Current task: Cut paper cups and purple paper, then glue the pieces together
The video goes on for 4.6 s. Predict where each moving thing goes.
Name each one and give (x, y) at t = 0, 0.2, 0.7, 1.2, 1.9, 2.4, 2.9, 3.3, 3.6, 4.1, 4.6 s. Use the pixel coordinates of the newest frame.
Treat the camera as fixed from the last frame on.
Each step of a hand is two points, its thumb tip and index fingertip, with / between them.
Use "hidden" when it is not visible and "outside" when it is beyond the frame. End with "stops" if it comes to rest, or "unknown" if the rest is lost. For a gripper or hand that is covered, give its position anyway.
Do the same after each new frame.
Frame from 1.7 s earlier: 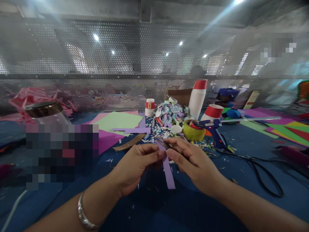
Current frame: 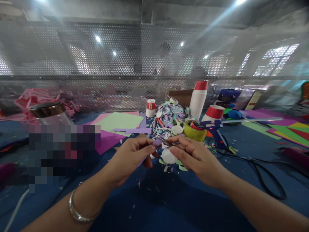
purple paper strips: (154, 146) (156, 146) (153, 147) (161, 151) (156, 159) (155, 158) (158, 160) (163, 153) (165, 162) (152, 137) (153, 139)
left hand: (161, 145)/(159, 154) (161, 146)/(159, 156) (156, 147)/(156, 156) (163, 152)/(161, 163) (167, 152)/(169, 158) (164, 148)/(167, 151) (166, 149)/(169, 152) (168, 152)/(170, 162) (171, 161)/(171, 174) (156, 139)/(154, 138) (153, 141)/(154, 146)
right hand: (170, 147)/(166, 147) (170, 148)/(164, 146) (168, 151)/(164, 151) (171, 142)/(167, 140) (169, 149)/(166, 140) (169, 151)/(163, 143) (170, 149)/(162, 145) (170, 144)/(167, 139) (166, 155)/(163, 143) (167, 151)/(166, 139) (166, 150)/(161, 146)

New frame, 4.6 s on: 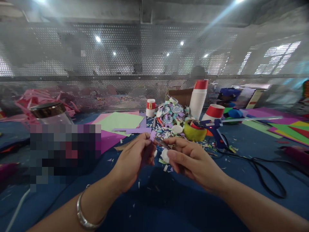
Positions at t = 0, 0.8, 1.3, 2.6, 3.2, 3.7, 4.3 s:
purple paper strips: (152, 139) (152, 139) (153, 139) (158, 142) (145, 138) (153, 153) (162, 166)
small dark thread snips: (168, 146) (172, 149) (172, 149) (170, 147) (168, 168) (162, 180) (176, 183)
left hand: (153, 141)/(153, 146) (154, 140)/(157, 145) (154, 139)/(158, 144) (156, 142)/(161, 150) (148, 134)/(148, 136) (155, 144)/(153, 143) (167, 157)/(162, 148)
right hand: (165, 149)/(160, 145) (169, 145)/(165, 153) (170, 145)/(168, 154) (170, 145)/(168, 153) (165, 175)/(163, 169) (164, 185)/(173, 179) (164, 152)/(170, 158)

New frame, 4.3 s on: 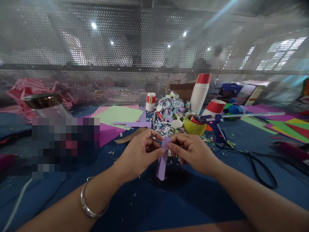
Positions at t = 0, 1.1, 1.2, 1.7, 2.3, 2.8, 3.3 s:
purple paper strips: (163, 159) (149, 156) (149, 157) (152, 157) (157, 149) (161, 187) (158, 181)
left hand: (168, 151)/(163, 141) (152, 154)/(148, 149) (152, 154)/(148, 150) (155, 154)/(151, 150) (155, 153)/(154, 149) (156, 179)/(158, 192) (158, 196)/(164, 179)
right hand: (165, 146)/(170, 151) (187, 145)/(189, 147) (186, 144)/(188, 146) (184, 144)/(184, 142) (185, 142)/(177, 134) (181, 140)/(174, 136) (180, 139)/(174, 133)

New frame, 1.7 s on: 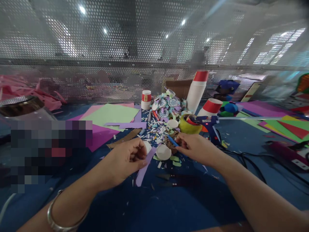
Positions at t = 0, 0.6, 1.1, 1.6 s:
purple paper strips: (145, 166) (150, 157) (154, 197) (151, 189)
left hand: (148, 163)/(144, 158) (148, 161)/(147, 157) (149, 189)/(151, 204) (151, 207)/(158, 187)
right hand: (179, 147)/(179, 145) (180, 145)/(172, 137) (176, 145)/(168, 140) (174, 145)/(169, 138)

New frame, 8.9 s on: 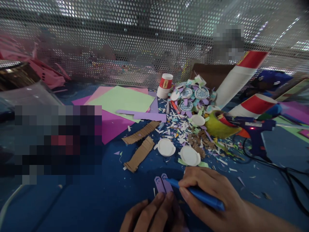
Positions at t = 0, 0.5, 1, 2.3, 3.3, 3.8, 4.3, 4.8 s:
purple paper strips: hidden hidden hidden (172, 202) (163, 203) (160, 207) (206, 156) (193, 153)
small dark thread snips: hidden hidden hidden (203, 192) (203, 192) (203, 192) (209, 198) (213, 168)
blue marker pen: (196, 193) (196, 192) (219, 167) (221, 151) (221, 151) (221, 151) (221, 151) hidden
right hand: (187, 188)/(182, 193) (188, 188)/(183, 193) (203, 162)/(200, 160) (219, 195)/(225, 191) (219, 195)/(227, 194) (221, 199)/(230, 198) (232, 203)/(231, 202) (234, 178)/(239, 180)

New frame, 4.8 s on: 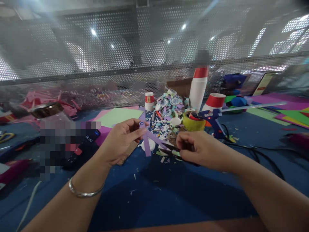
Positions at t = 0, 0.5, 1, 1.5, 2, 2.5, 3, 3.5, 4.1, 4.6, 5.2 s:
purple paper strips: (147, 137) (154, 137) (156, 141) (155, 138) (155, 138) (156, 137) (161, 146) (161, 149) (155, 138) (157, 141) (157, 142)
small dark thread snips: (173, 151) (174, 139) (174, 141) (175, 137) (176, 137) (176, 137) (176, 140) (177, 140) (177, 136) (174, 140) (173, 142)
left hand: (150, 129)/(149, 126) (154, 134)/(153, 132) (158, 138)/(152, 136) (157, 138)/(151, 134) (158, 141)/(150, 133) (158, 137)/(154, 130) (156, 148)/(156, 149) (158, 154)/(158, 154) (153, 141)/(151, 143) (154, 143)/(152, 145) (154, 144)/(152, 147)
right hand: (183, 153)/(184, 153) (166, 146)/(170, 135) (168, 148)/(169, 142) (168, 144)/(173, 145) (169, 143)/(176, 146) (169, 143)/(176, 147) (170, 147)/(176, 149) (170, 146)/(175, 148) (169, 139)/(175, 147) (167, 145)/(178, 153) (167, 146)/(176, 153)

